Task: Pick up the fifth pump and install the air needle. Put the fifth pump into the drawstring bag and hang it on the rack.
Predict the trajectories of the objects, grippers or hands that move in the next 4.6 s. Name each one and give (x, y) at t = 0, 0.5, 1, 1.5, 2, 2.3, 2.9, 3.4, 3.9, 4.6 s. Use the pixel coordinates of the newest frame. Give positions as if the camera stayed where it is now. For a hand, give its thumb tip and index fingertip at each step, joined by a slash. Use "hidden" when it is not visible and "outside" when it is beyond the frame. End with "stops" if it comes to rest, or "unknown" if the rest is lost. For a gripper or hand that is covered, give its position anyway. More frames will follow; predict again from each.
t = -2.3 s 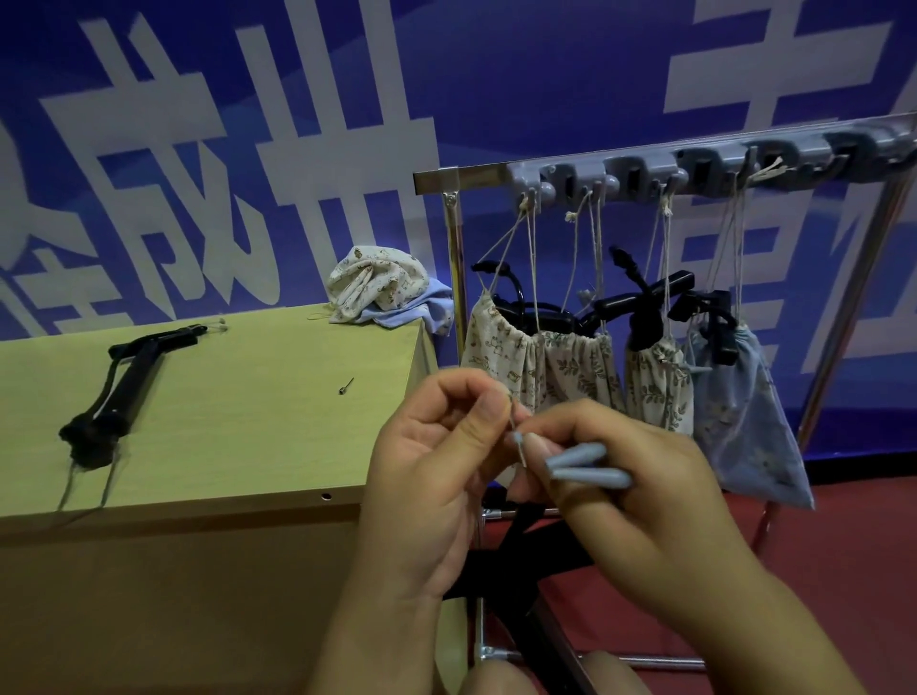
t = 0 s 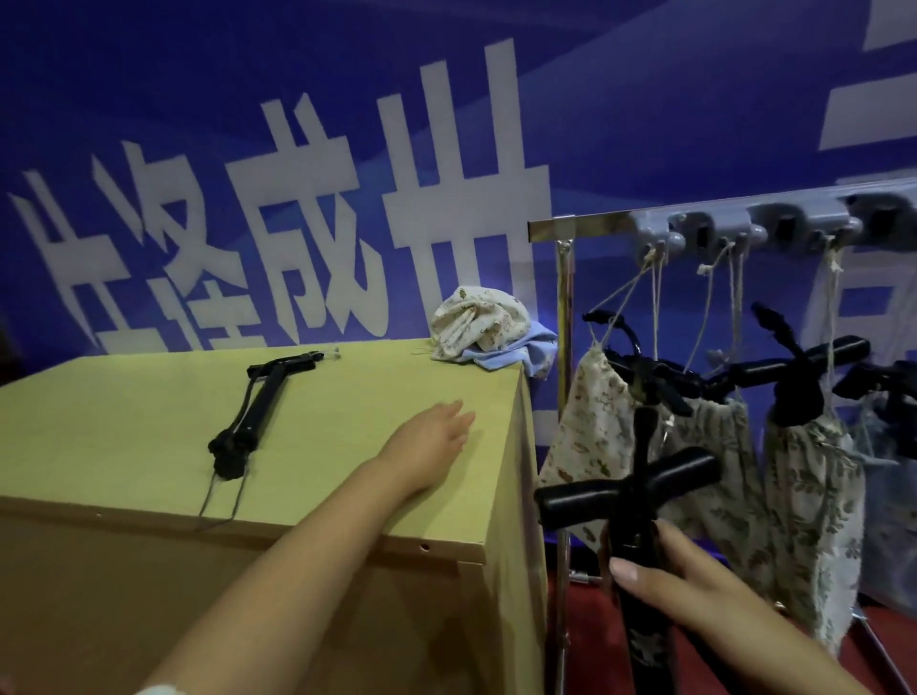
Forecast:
black hand pump: (639, 588) (603, 511) (578, 456) (585, 440) (621, 421) (667, 482) outside (849, 692) (803, 654) (820, 652)
white patterned drawstring bag: (477, 321) (477, 321) (477, 321) (476, 313) (449, 232) (622, 387) (701, 597) (563, 621) (673, 640) (659, 643)
left hand: (463, 430)/(470, 407) (309, 434)/(323, 426) (391, 353)/(385, 344) (480, 323)/(479, 326) (406, 202)/(435, 203) (546, 381)/(543, 387) outside/(648, 507) (515, 511)/(528, 494) (649, 476)/(624, 488) (576, 648)/(577, 596)

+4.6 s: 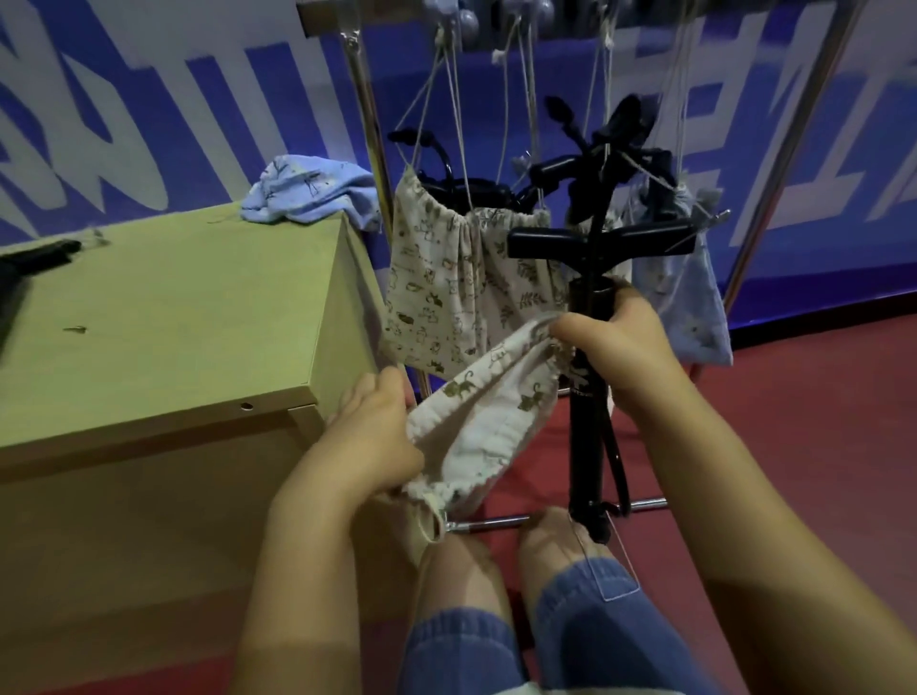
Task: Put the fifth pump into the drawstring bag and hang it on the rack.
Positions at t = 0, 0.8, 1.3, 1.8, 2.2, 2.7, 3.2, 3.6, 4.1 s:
black hand pump: (589, 380) (588, 311) (563, 427) (559, 389) (553, 347) (543, 263) (536, 304) (544, 302) (547, 244)
white patterned drawstring bag: (480, 416) (430, 429) (476, 459) (483, 462) (489, 465) (497, 470) (488, 470) (542, 425) (553, 368)
left hand: (416, 444)/(412, 403) (352, 357)/(363, 352) (423, 365)/(428, 382) unknown
right hand: (548, 321)/(559, 300) (568, 255)/(595, 231) (530, 363)/(539, 354) unknown

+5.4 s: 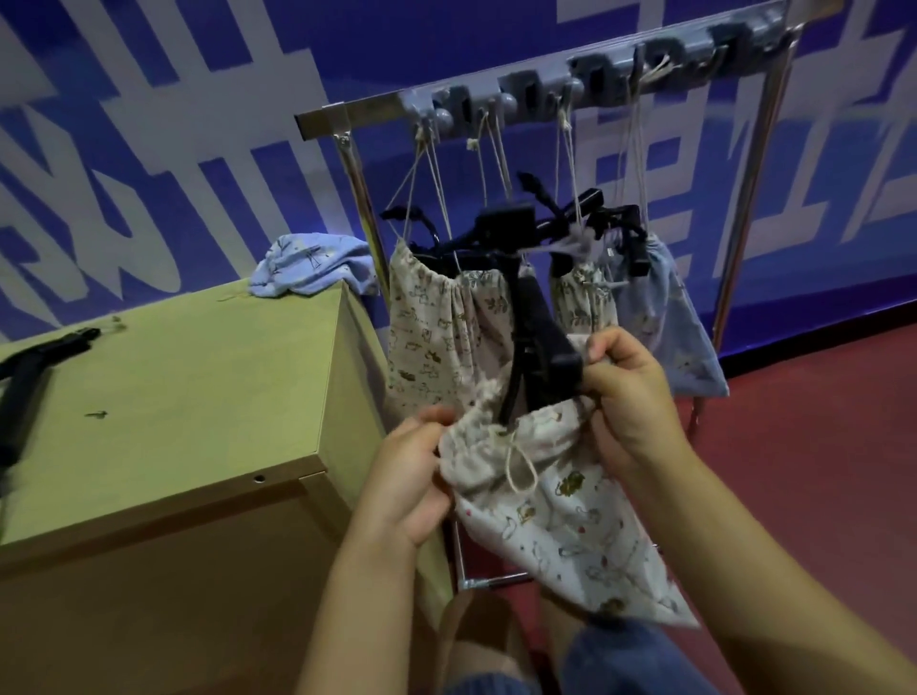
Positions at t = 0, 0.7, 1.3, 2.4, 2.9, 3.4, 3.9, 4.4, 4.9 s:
black hand pump: (540, 365) (462, 384) (409, 390) (502, 354) (493, 352) (486, 328) (598, 381) (729, 240) (711, 189)
white patterned drawstring bag: (552, 509) (555, 510) (483, 467) (521, 462) (491, 494) (493, 429) (601, 486) (722, 326) (725, 251)
left hand: (461, 432)/(473, 417) (489, 384)/(452, 387) (412, 381)/(357, 380) (352, 415)/(366, 418) (276, 396)/(272, 375) (224, 403)/(200, 421) (575, 208)/(561, 109) (758, 99)/(758, 104) (707, 36)/(709, 67)
right hand: (564, 382)/(584, 364) (505, 376)/(518, 365) (495, 440)/(497, 446) (588, 306)/(632, 294) (624, 238)/(610, 286) (717, 199)/(703, 213) (580, 157)/(572, 154) (710, 23)/(700, 22) outside/(710, 11)

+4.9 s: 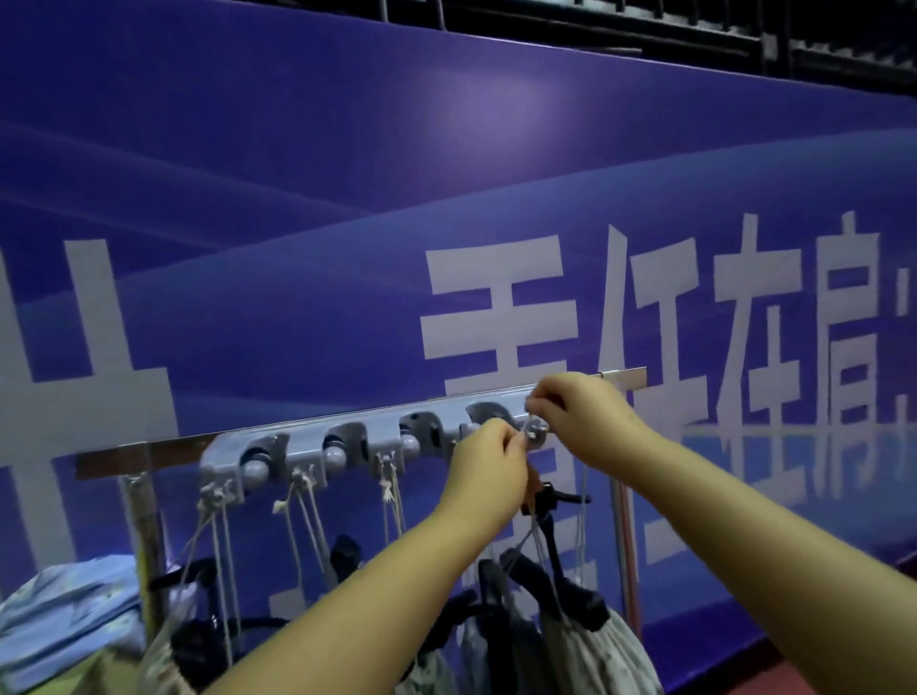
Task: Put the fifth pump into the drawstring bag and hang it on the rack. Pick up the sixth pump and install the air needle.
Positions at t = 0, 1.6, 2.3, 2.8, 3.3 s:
left hand: (520, 427)/(528, 453) outside unknown
right hand: (533, 393)/(525, 398) outside outside unknown

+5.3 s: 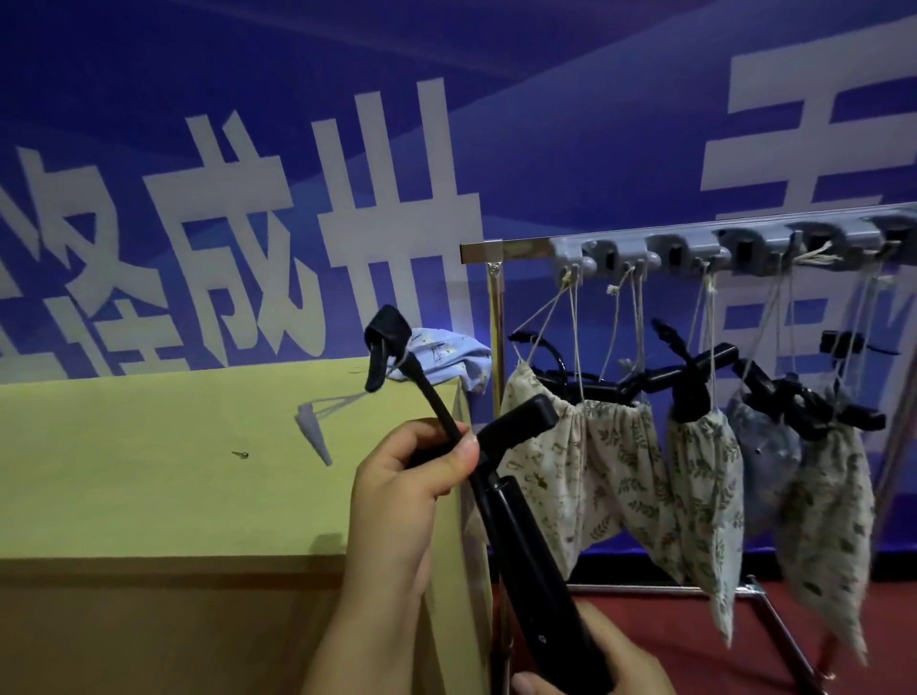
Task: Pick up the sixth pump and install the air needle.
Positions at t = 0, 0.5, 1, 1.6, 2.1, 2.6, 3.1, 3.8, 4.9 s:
black hand pump: (527, 566) (517, 615) (514, 660) (498, 643) (454, 659) (469, 660) (433, 646) (391, 591) outside
metal air needle: (241, 454) (241, 454) (241, 454) (241, 454) (241, 454) (241, 454) (241, 454) hidden (426, 495)
left hand: (478, 444)/(477, 435) (507, 473)/(490, 511) (488, 528)/(485, 535) (497, 525)/(470, 546) (456, 474)/(465, 472) (457, 456)/(465, 437) (434, 480)/(437, 478) (234, 462)/(249, 444) (407, 438)/(429, 449)

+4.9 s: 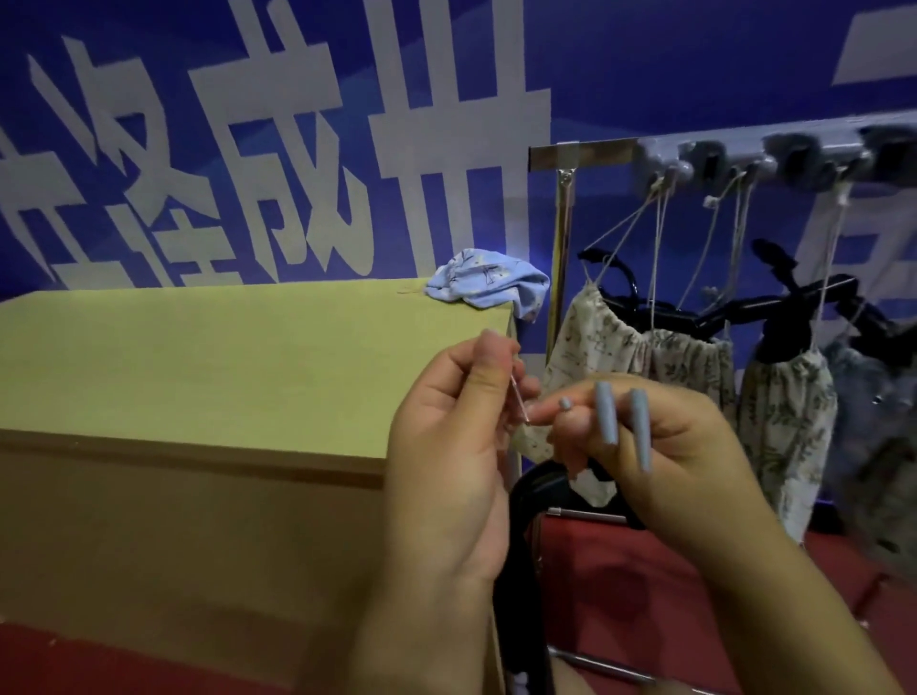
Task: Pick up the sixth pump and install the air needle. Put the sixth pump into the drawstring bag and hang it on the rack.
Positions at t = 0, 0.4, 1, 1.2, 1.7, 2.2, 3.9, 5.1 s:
black hand pump: (524, 602) (555, 623) (547, 622) (545, 634) (539, 617) (547, 634) (588, 577) (634, 374)
light blue drawstring bag: (487, 281) (487, 281) (487, 281) (487, 281) (487, 281) (487, 281) (487, 281) (512, 284)
metal air needle: (519, 397) (562, 413) (564, 420) (547, 405) (535, 415) hidden hidden hidden
left hand: (500, 335)/(521, 350) (532, 334)/(554, 358) (531, 342)/(550, 365) (521, 338)/(546, 359) (529, 353)/(555, 372) (540, 367)/(594, 369) (614, 494)/(584, 432) (489, 270)/(490, 281)
right hand: (544, 418)/(527, 433) (561, 425)/(523, 420) (549, 444)/(528, 455) (542, 442)/(536, 470) (543, 428)/(511, 434) (554, 403)/(539, 441) unknown

